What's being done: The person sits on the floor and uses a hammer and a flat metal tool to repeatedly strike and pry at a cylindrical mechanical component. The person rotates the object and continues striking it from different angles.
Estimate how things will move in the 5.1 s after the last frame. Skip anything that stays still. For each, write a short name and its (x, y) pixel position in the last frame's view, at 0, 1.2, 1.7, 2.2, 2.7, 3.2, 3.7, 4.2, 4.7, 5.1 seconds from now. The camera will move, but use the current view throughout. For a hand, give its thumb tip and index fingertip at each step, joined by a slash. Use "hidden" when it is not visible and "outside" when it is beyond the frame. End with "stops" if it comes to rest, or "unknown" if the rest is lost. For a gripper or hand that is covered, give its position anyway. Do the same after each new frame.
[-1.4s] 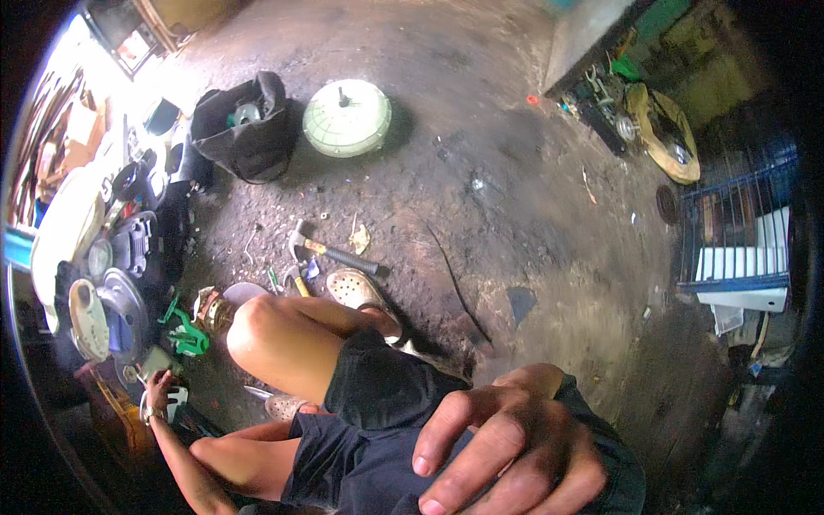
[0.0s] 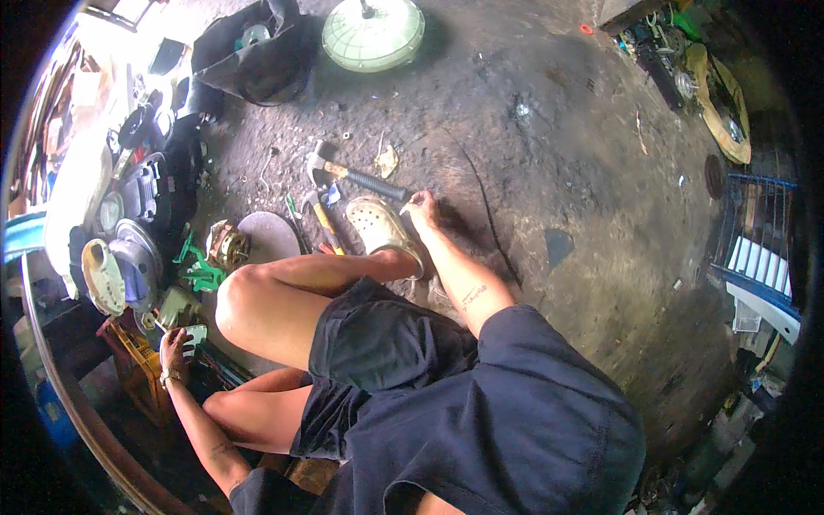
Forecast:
electric motor with copper windings: (227, 245) (227, 245) (227, 245) (232, 246) (248, 257) (256, 263) (264, 266) (252, 263) stops
claw hammer with yellow and black handle: (350, 175) (350, 175) (350, 175) (350, 175) (336, 162) (121, 204) (257, 214) (232, 252) (299, 231) (248, 251)
left hand: (182, 329)/(184, 330) (185, 316)/(187, 318) (210, 301)/(205, 301) (256, 246)/(262, 247) (258, 269)/(266, 274) (261, 270)/(268, 276) (255, 266)/(259, 268) (248, 268)/(253, 268) (257, 251)/(237, 253) (233, 254)/(233, 249)
right hand: (407, 205)/(414, 199) (419, 190)/(420, 185) (450, 185)/(454, 177) (404, 165)/(398, 146) (371, 167)/(369, 146) (177, 223)/(171, 207) (286, 222)/(295, 205) (258, 259)/(254, 242) (323, 248)/(329, 239) (273, 274)/(280, 267)

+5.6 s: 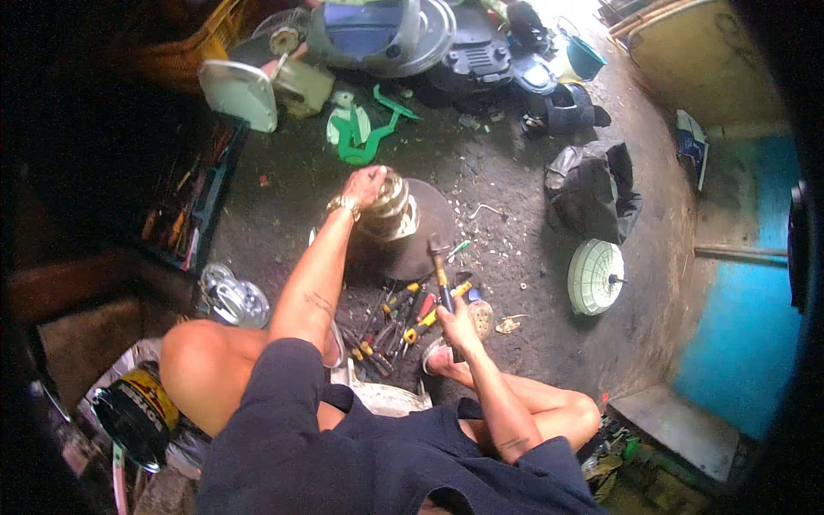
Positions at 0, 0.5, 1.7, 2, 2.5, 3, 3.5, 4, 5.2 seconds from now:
electric motor with copper windings: (388, 206) (391, 198) (373, 253) (334, 240) (279, 225) (371, 268) (403, 296) (426, 300) (405, 314)
round metal motor end cap: hidden (394, 237) (403, 271) (398, 299) (416, 291) (605, 203) (602, 173) stops
claw hammer with yellow and black handle: (442, 279) (421, 253) (454, 256) stops
left hand: (384, 167)/(388, 169) (389, 161)/(397, 170) (343, 219)/(359, 218) (331, 234)/(339, 216) (270, 221)/(283, 206) (374, 248)/(360, 225) (415, 291)/(406, 257) (396, 259)/(424, 251) (421, 274)/(429, 269)
right hand: (437, 301)/(445, 297) (414, 281)/(423, 281) (409, 269)/(407, 270) (425, 309)/(432, 294) (445, 298)/(441, 300) (634, 241)/(613, 232) (463, 300)/(464, 288) (435, 361)/(492, 314) (364, 313)/(412, 281)

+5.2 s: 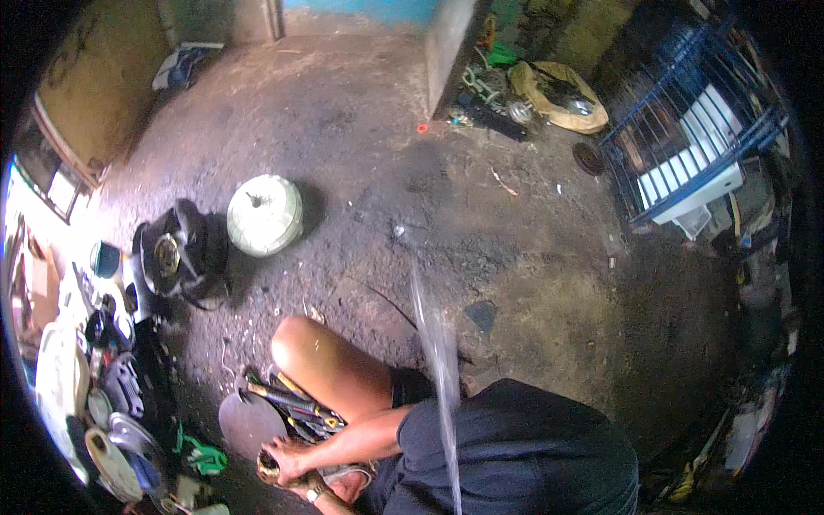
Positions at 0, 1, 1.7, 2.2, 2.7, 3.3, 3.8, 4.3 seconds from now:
electric motor with copper windings: (272, 465) (256, 466) (270, 454) (286, 430) (274, 420) (270, 427) (281, 436) (279, 435)
left hand: (265, 429)/(267, 416) (254, 485)/(248, 466) (260, 472)/(259, 450) (293, 448)/(285, 431) (284, 441)/(291, 428) (234, 476)/(239, 476) outside outside
right hand: (287, 480)/(268, 439) (266, 483)/(236, 439) (285, 467)/(244, 433) (281, 440)/(267, 424) (266, 420)/(256, 408) (283, 420)/(253, 415) (293, 423)/(265, 423) (290, 420)/(262, 423)

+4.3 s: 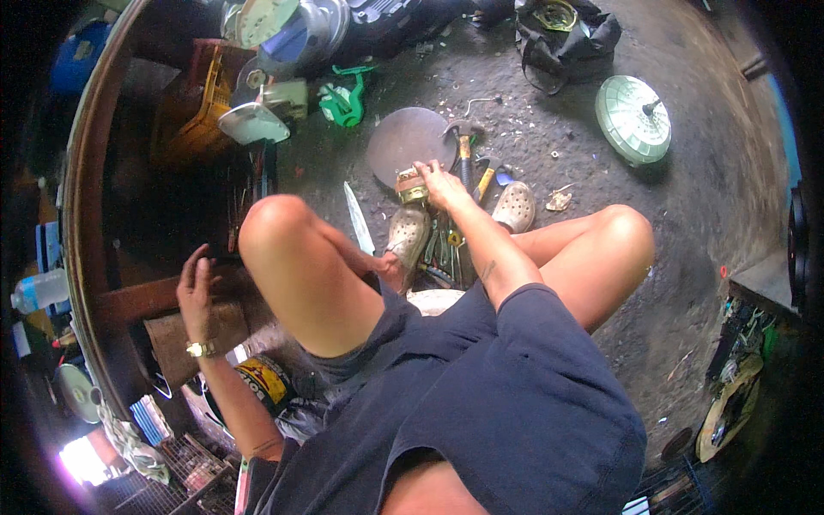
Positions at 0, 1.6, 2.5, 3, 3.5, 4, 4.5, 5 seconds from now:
electric motor with copper windings: (412, 185) (410, 147) (418, 142) (420, 143) (423, 139) (416, 137) (411, 135) (408, 133)
claw hammer with yellow and black handle: (465, 154) hidden (470, 164) (483, 168) (442, 156) (449, 144) (448, 124) (447, 100)
left hand: (203, 259)/(205, 246) (361, 234)/(349, 233) (422, 171)/(413, 144) (420, 174)/(416, 141) (425, 167)/(423, 140) (419, 165)/(413, 134) (416, 160)/(410, 136) (416, 155)/(409, 135)
right hand: (435, 194)/(419, 164) (428, 158)/(413, 127) (468, 150)/(475, 131) (470, 165)/(487, 155) (440, 164)/(448, 145) (444, 148)/(454, 134) (439, 133)/(454, 117) (431, 114)/(446, 97)

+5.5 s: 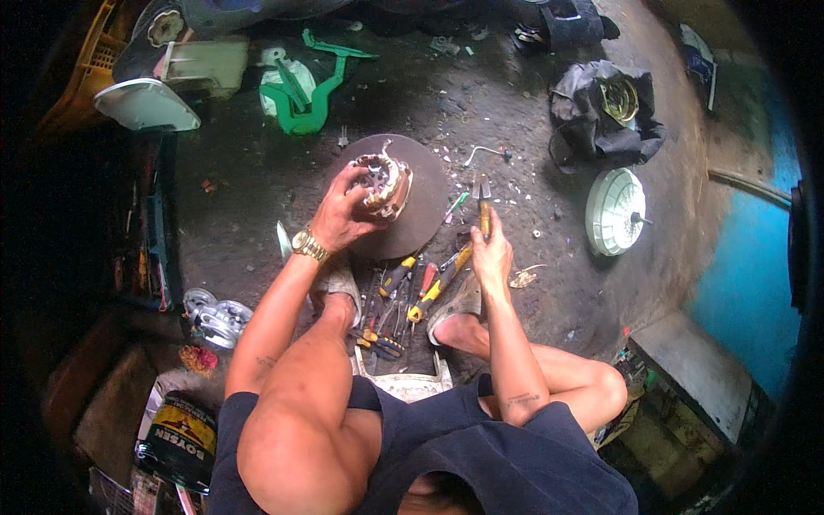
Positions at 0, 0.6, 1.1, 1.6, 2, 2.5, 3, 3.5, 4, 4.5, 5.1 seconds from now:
electric motor with copper windings: (381, 185) (354, 181) (348, 192) (370, 203) (364, 201) (351, 183) (296, 172) (303, 169) (305, 167) (307, 175) (306, 175)
left hand: (377, 226)/(372, 192) (367, 221)/(330, 176) (362, 228)/(323, 185) (357, 234)/(344, 181) (354, 229)/(343, 176) (344, 201)/(329, 167) (272, 185)/(286, 170) (312, 197)/(275, 165) (322, 192)/(280, 161) (320, 200)/(279, 171) (329, 208)/(275, 168)
right hand: (474, 228)/(494, 207) (388, 187)/(380, 186) (356, 220)/(380, 202) (378, 229)/(380, 240) (382, 236)/(386, 231) (396, 222)/(396, 216) (390, 228)/(389, 219) (385, 230)/(383, 222) (381, 226)/(379, 220) (375, 208)/(375, 199) (388, 224)/(386, 215)

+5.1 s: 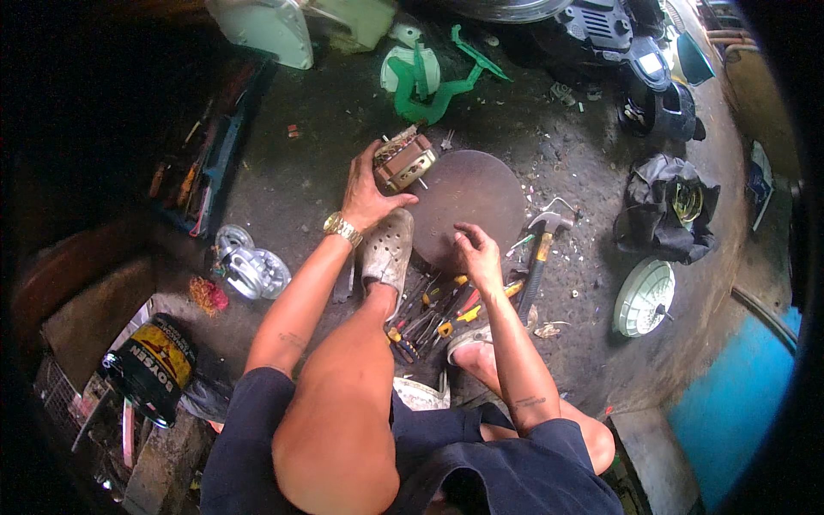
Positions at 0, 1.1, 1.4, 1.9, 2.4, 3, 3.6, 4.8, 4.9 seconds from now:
claw hammer with yellow and black handle: (538, 260) (538, 260) (538, 260) (543, 257) (540, 254) (553, 258) (444, 212) (504, 264) (501, 258)
flat steel knife blade: (344, 279) (344, 279) (344, 279) (346, 239) (339, 192) (378, 161) (368, 166) (361, 171) (369, 169)
left hand: (412, 200)/(374, 140) (390, 169)/(397, 132) (360, 177)/(353, 153) (356, 263)/(340, 255) (341, 227)/(344, 226) (354, 188)/(343, 183) (355, 188)/(344, 183) (356, 186)/(345, 181) (361, 187)/(350, 182)
right hand: (458, 236)/(457, 227) (471, 246)/(470, 237) (504, 229)/(504, 218) (530, 279)/(551, 271) (523, 278)/(543, 266) (530, 279)/(546, 271) (450, 237)/(456, 237) (489, 289)/(493, 294) (484, 284)/(488, 287)

